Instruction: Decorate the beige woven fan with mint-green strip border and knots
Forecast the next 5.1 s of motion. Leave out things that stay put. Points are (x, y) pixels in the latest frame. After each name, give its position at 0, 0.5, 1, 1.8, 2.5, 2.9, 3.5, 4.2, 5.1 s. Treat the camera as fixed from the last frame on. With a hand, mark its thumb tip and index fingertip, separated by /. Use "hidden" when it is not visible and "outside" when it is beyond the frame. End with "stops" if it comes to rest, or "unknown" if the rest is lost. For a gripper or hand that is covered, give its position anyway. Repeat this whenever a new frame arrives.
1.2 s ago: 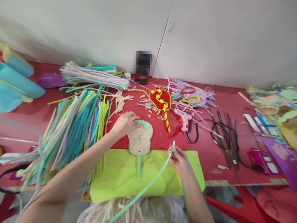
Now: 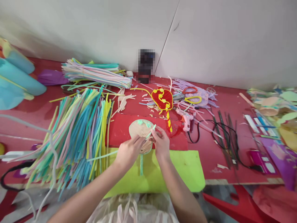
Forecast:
mint-green pipe cleaner strip: (121, 151) (116, 148) (117, 133) (119, 138) stops
left hand: (142, 144)/(144, 141) (139, 146)/(144, 143) (135, 141)/(140, 138) (142, 137)/(142, 137) (143, 136)/(143, 137) (142, 136)/(143, 138) (142, 136)/(142, 138) (146, 134)/(144, 135) (143, 139)/(145, 132)
right hand: (153, 130)/(155, 127) (151, 135)/(152, 132) (149, 135)/(148, 133) (150, 135)/(146, 131) (154, 132)/(149, 127) (154, 132)/(150, 126) (153, 136)/(149, 126) (154, 134)/(150, 125) (154, 137)/(147, 129)

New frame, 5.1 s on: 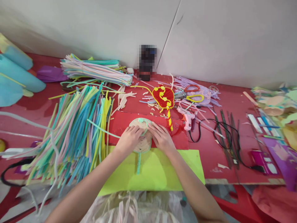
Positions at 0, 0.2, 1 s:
mint-green pipe cleaner strip: (119, 137) (115, 135) (114, 130)
left hand: (143, 138)/(145, 130) (134, 138)/(135, 136) (132, 134)/(132, 136)

